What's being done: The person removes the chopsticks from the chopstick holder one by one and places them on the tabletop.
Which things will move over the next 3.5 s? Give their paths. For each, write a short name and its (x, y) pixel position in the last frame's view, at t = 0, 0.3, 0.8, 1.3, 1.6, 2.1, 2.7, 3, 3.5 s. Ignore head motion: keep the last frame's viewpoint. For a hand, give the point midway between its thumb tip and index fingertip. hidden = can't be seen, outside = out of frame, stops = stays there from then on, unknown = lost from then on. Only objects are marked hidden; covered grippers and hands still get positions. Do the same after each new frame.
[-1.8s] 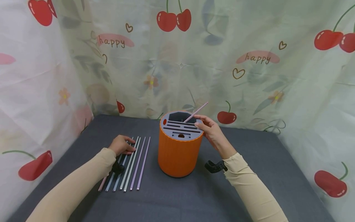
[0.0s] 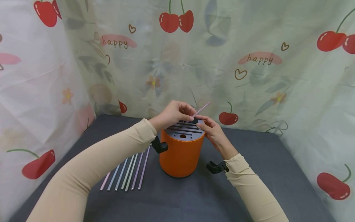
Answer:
pink chopstick: (195, 115) (187, 112) (129, 75) (115, 139) (112, 154) (111, 158) stops
left hand: (194, 116) (190, 103) (129, 63) (121, 122) (119, 138) (120, 143) stops

